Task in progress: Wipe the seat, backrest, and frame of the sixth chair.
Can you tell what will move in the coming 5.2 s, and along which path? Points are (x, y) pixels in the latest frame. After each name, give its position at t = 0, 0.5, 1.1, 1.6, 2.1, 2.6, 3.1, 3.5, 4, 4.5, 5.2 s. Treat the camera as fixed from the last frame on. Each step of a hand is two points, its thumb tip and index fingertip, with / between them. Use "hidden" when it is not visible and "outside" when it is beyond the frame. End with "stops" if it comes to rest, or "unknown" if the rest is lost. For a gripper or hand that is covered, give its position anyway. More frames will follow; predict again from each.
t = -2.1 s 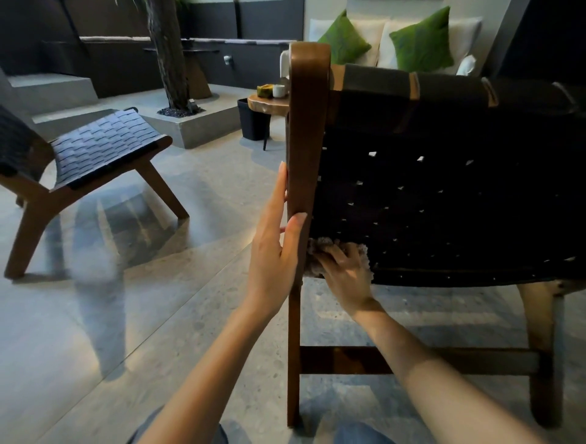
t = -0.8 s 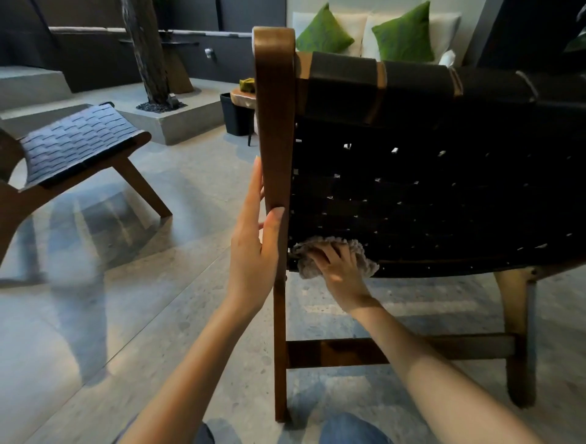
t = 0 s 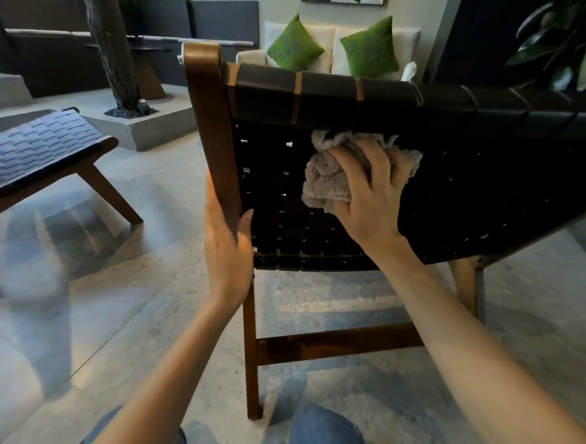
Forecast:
gray cleaning cloth: (350, 169) (316, 254) (389, 175) (360, 209) (354, 256) (447, 173) (385, 254) (458, 205) (444, 200) (396, 258) (485, 194)
left hand: (249, 211)/(208, 174) (249, 212)/(209, 176) (290, 259)/(287, 246) (310, 277)/(314, 250) (300, 283)/(312, 252) (338, 277)/(348, 253) (329, 278)/(344, 254) (335, 275)/(351, 248) (338, 276)/(354, 247) (341, 275)/(355, 251) (338, 273)/(351, 254)
right hand: (341, 175)/(337, 144) (312, 265)/(293, 246) (393, 175)/(388, 151) (356, 216)/(343, 198) (347, 267)/(332, 241) (451, 162)/(445, 139) (375, 266)/(360, 246) (452, 214)/(459, 194) (435, 207)/(440, 186) (394, 270)/(382, 247) (479, 191)/(498, 168)

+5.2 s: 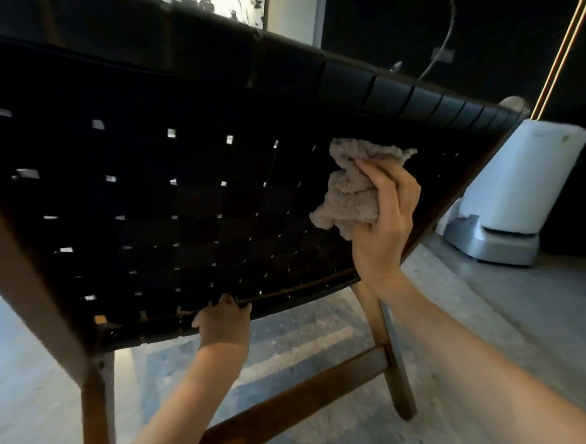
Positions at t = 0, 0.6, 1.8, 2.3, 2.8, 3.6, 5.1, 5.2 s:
gray cleaning cloth: (359, 187) (323, 248) (343, 239) (372, 239) (398, 186) (435, 190) (451, 169) (445, 175)
left hand: (230, 325)/(246, 298) (283, 302)/(289, 283) (293, 295)/(292, 282) (320, 276)/(318, 269) (339, 284)/(337, 273) (348, 289)/(343, 271) (350, 283)/(348, 259) (350, 284)/(349, 260)
right hand: (352, 182)/(364, 160) (324, 254)/(302, 244) (348, 243)/(327, 227) (376, 247)/(370, 230) (404, 203)/(398, 172) (432, 199)/(440, 178) (458, 177)/(464, 147) (457, 182)/(461, 152)

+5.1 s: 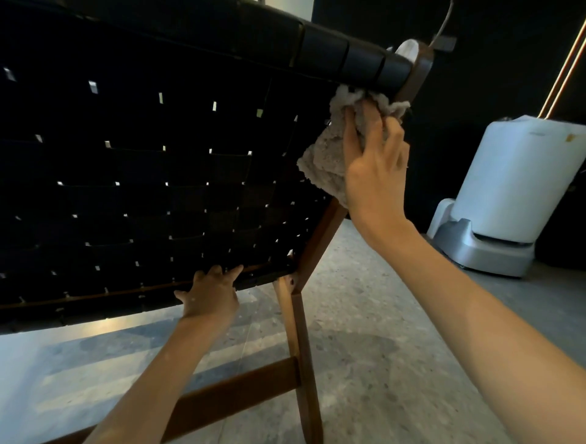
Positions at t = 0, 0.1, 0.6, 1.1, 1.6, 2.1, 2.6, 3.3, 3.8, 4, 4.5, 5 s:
gray cleaning cloth: (344, 145) (339, 153) (306, 242) (318, 266) (363, 150) (301, 276) (289, 328) (294, 380) (226, 398) (214, 430) (241, 433) (242, 406)
left hand: (230, 284)/(239, 255) (229, 285)/(239, 256) (230, 288)/(238, 263) (232, 295)/(244, 264) (269, 268)/(272, 240) (257, 289)/(268, 260) (247, 315)/(261, 276) (212, 430)/(235, 381) (214, 412)/(214, 386) (192, 402)/(196, 398) (229, 395)/(236, 361) (204, 337)/(203, 334)
right hand: (356, 156)/(355, 114) (354, 163)/(356, 122) (304, 251)/(299, 216) (326, 264)/(321, 241) (373, 150)/(419, 108) (303, 275)/(327, 247) (289, 315)/(302, 298) (300, 400)/(304, 350) (214, 425)/(224, 352) (215, 398)/(220, 360) (235, 369)/(230, 356) (268, 337)/(255, 338)

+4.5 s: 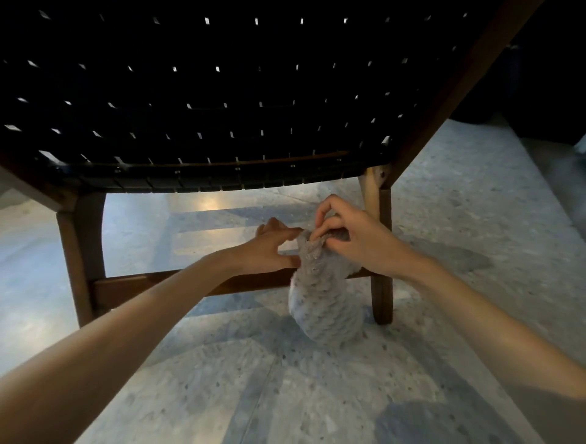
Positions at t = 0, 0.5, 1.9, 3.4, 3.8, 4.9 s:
gray cleaning cloth: (323, 289) (323, 274) (236, 288) (1, 207) outside outside
left hand: (313, 260)/(321, 234) (291, 214)/(290, 211) (225, 298)/(224, 256) outside outside outside
right hand: (320, 239)/(317, 226) (351, 223)/(338, 222) (267, 291)/(261, 263) (37, 171)/(29, 163) outside outside

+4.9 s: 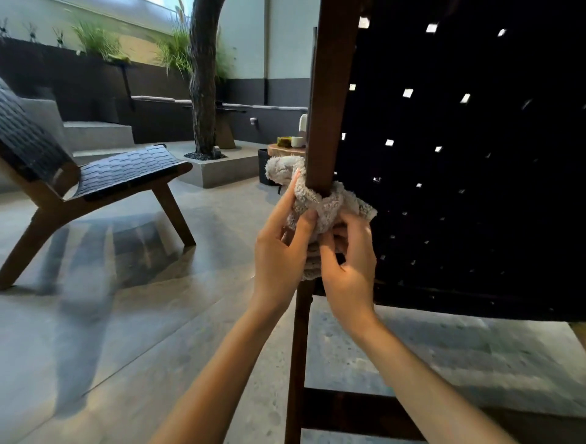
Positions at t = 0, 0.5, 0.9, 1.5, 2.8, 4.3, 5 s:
gray cleaning cloth: (316, 211) (311, 283) (305, 327) (301, 330) outside (328, 305) (405, 324)
left hand: (311, 211)/(296, 172) (304, 276)/(307, 263) (300, 310)/(302, 292) (296, 321)/(302, 309) (287, 424)/(282, 417) (310, 369)/(321, 326) (422, 378)/(418, 339)
right hand: (322, 231)/(328, 202) (316, 293)/(314, 275) (315, 320)/(320, 299) (299, 325)/(292, 331) (303, 412)/(300, 390) (338, 299)/(341, 298) (420, 310)/(426, 309)

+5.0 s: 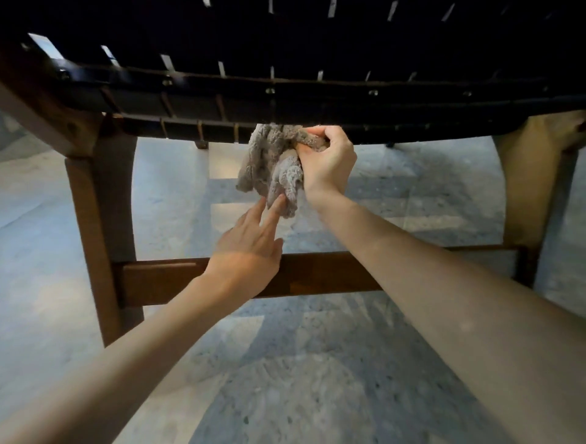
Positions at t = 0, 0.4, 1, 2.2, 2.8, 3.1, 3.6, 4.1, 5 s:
gray cleaning cloth: (276, 165) (394, 163) (432, 159) (486, 184) (487, 189) (488, 217) (392, 229) (225, 236) outside
left hand: (286, 229)/(284, 180) (355, 233)/(354, 207) (385, 231)/(384, 220) (379, 226)/(373, 232) (369, 231)/(366, 241) (374, 235)/(375, 239) (350, 241)/(356, 239) (214, 246)/(195, 253) outside
right hand: (298, 142)/(303, 139) (420, 153)/(423, 148) (463, 141)/(468, 140) (508, 185)/(499, 170) (506, 209)/(498, 193) (521, 223)/(509, 226) (418, 239)/(416, 211) (237, 247)/(236, 218) outside

